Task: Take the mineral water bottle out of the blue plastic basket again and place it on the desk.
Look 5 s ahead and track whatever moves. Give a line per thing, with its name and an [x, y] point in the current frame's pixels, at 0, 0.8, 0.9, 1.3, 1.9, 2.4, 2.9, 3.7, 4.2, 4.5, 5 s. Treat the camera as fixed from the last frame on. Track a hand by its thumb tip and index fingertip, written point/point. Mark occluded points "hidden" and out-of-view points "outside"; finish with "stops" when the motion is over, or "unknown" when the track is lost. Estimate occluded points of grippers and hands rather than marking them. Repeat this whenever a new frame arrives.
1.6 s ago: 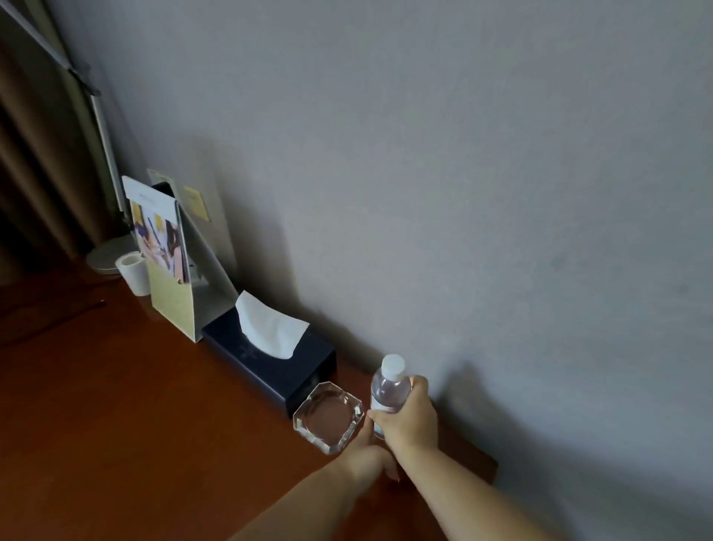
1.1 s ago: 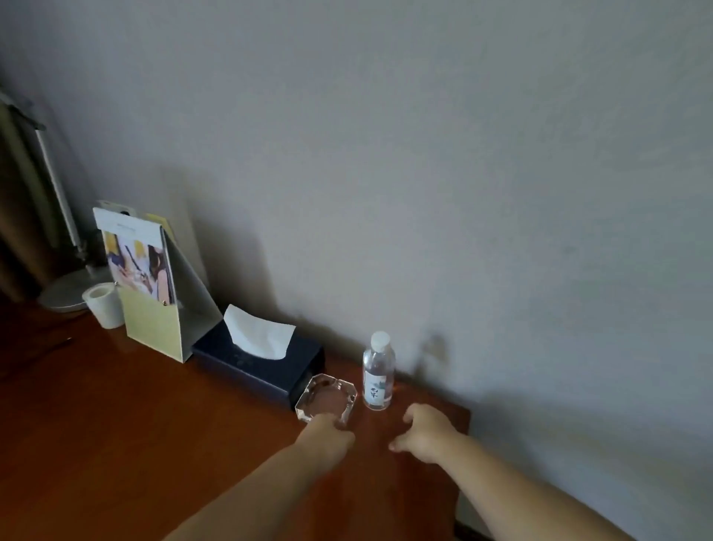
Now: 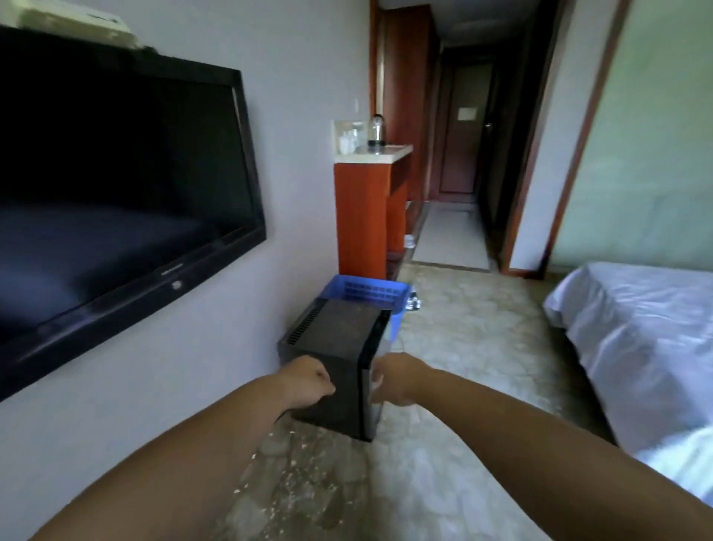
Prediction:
left hand: [335, 386]/[331, 391] [393, 262]/[389, 267] [394, 251]/[391, 255] [407, 238]/[404, 242] [410, 221]/[409, 226] [389, 207]/[387, 208] [374, 214]/[370, 216] [372, 298]/[370, 302] [362, 320]/[360, 323] [357, 319]/[355, 322] [351, 319]/[344, 317]
right hand: [368, 398]/[378, 385] [416, 266]/[420, 261] [414, 257]/[417, 254] [427, 239]/[429, 239] [429, 222]/[431, 224] [399, 210]/[398, 210] [384, 214]/[381, 215] [376, 292]/[374, 293] [356, 312]/[352, 313] [346, 311]/[343, 310] [344, 316]/[338, 315]

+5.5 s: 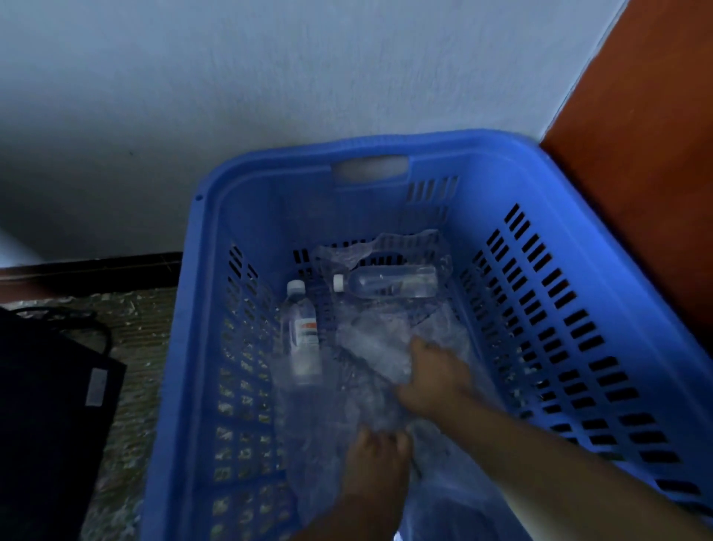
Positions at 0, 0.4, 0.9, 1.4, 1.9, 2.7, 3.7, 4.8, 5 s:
clear water bottle with white cap: [377, 349] [466, 364] hidden hidden hidden hidden hidden hidden hidden
left hand: outside/[381, 486] [375, 431]/[349, 400] unknown
right hand: [388, 383]/[410, 351] [463, 379]/[493, 385] unknown

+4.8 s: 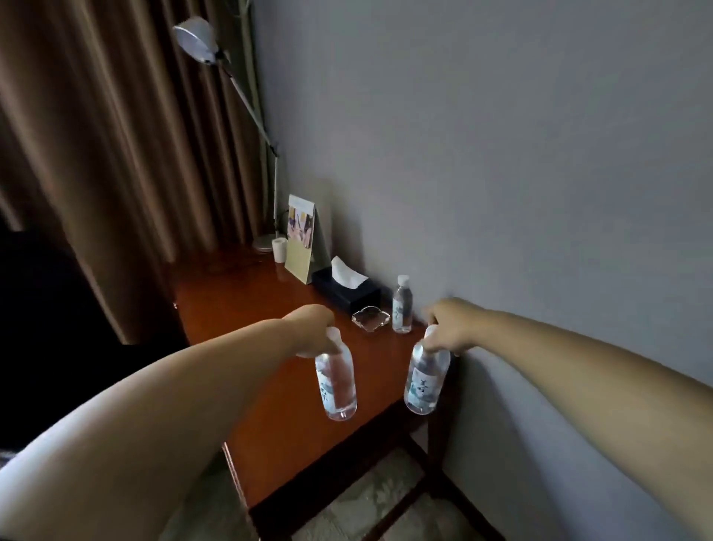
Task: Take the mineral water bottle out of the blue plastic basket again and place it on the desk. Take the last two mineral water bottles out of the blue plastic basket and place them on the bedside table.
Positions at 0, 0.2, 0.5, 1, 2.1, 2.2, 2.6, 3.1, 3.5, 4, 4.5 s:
clear water bottle with white cap: [335, 377] [374, 330] [408, 307] [415, 304] [411, 302] [411, 302] [410, 302] [412, 305] [412, 299] hidden hidden
clear water bottle with white cap: [427, 374] [439, 335] [443, 319] [432, 306] [426, 310] [426, 310] [427, 313] [426, 311] [429, 308] hidden hidden
left hand: [346, 347]/[334, 336] [381, 304]/[373, 301] [417, 294]/[415, 282] [429, 294]/[420, 288] [428, 299]/[416, 287] [428, 298]/[416, 287] [427, 299]/[416, 286] [428, 301]/[426, 291] [449, 289]/[456, 279] [613, 413]/[613, 405] unknown
right hand: [422, 352]/[435, 341] [436, 320]/[448, 312] [441, 307]/[455, 305] [437, 304]/[443, 296] [429, 306]/[436, 298] [428, 306]/[436, 298] [428, 307]/[436, 303] [425, 305]/[438, 308] [437, 292]/[455, 293] [589, 410]/[618, 431] unknown

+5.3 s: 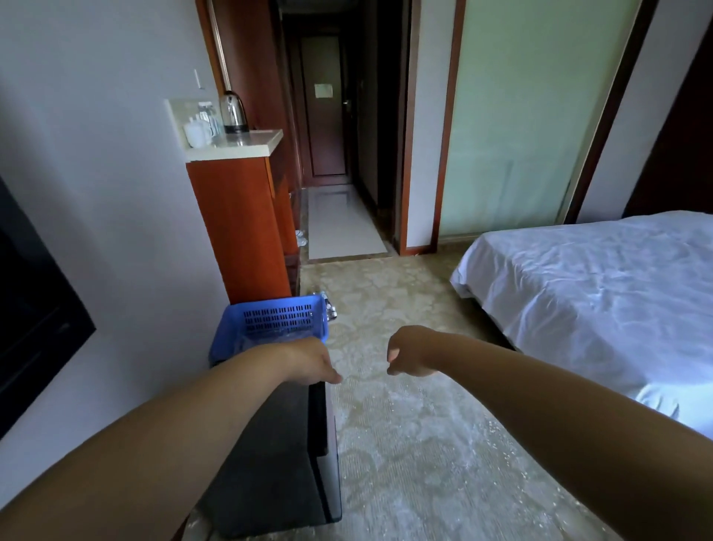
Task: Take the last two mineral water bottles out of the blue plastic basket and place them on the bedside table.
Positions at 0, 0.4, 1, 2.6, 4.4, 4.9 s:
clear water bottle with white cap: hidden hidden hidden [274, 245] hidden [248, 354]
clear water bottle with white cap: hidden hidden hidden [269, 237] [243, 354] [256, 330]
left hand: [344, 376]/[328, 379] [347, 318]/[332, 325] [360, 249]/[356, 250] [261, 237]/[258, 243] unknown
right hand: [386, 369]/[391, 359] [388, 311]/[393, 308] [394, 248]/[396, 248] [272, 228]/[271, 230] [249, 351]/[238, 350] [262, 334]/[258, 327]

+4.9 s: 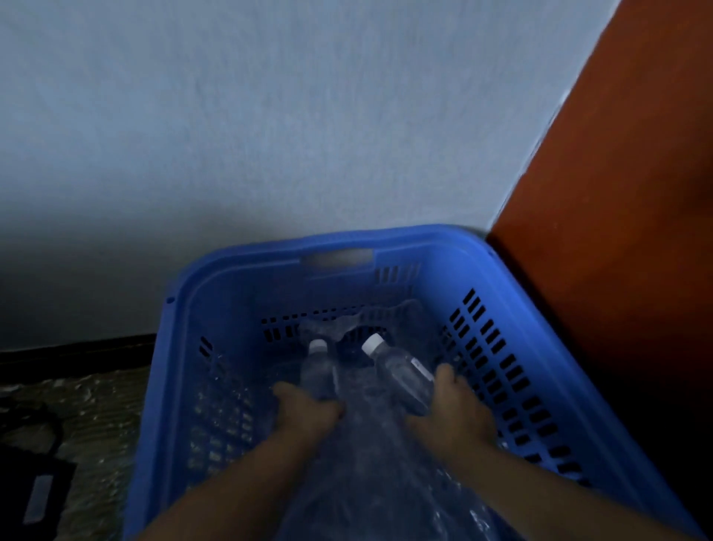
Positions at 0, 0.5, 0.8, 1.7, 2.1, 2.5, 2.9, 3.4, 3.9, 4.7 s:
clear water bottle with white cap: [320, 382] [264, 262] hidden hidden hidden hidden hidden hidden hidden hidden
clear water bottle with white cap: [409, 379] [518, 322] hidden hidden hidden hidden hidden hidden hidden hidden
left hand: [337, 389]/[299, 391] [348, 243]/[371, 292] unknown
right hand: [398, 409]/[431, 379] [447, 359]/[476, 328] unknown

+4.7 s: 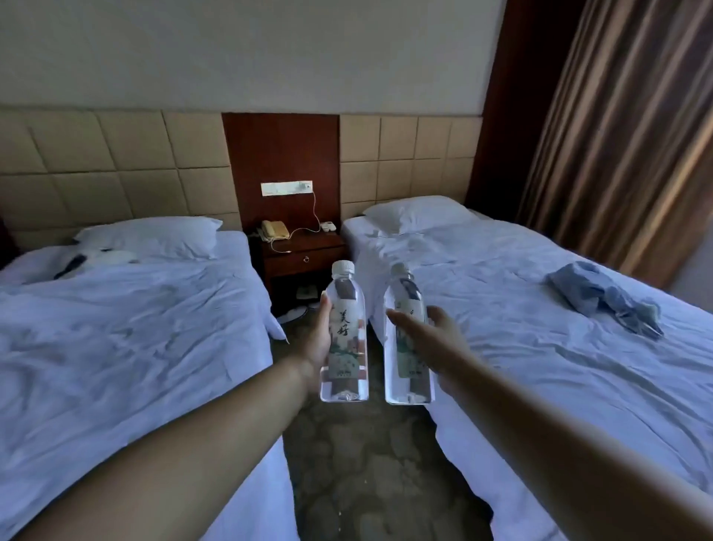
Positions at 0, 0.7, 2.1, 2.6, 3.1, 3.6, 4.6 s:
clear water bottle with white cap: [344, 334] [338, 229] [309, 167] [296, 172] [291, 184] [289, 207] [292, 219]
clear water bottle with white cap: [407, 337] [375, 224] [325, 166] [306, 166] [300, 183] [297, 206] [300, 216]
left hand: [326, 293]/[364, 327] [323, 207]/[343, 224] [311, 155]/[313, 166] [296, 167]/[295, 169] [292, 185]/[290, 183] [290, 209]/[290, 206] [292, 222]/[292, 217]
right hand: [389, 308]/[402, 312] [364, 208]/[370, 213] [318, 159]/[323, 161] [301, 161]/[304, 162] [296, 184]/[300, 180] [293, 209]/[295, 204] [296, 220]/[300, 215]

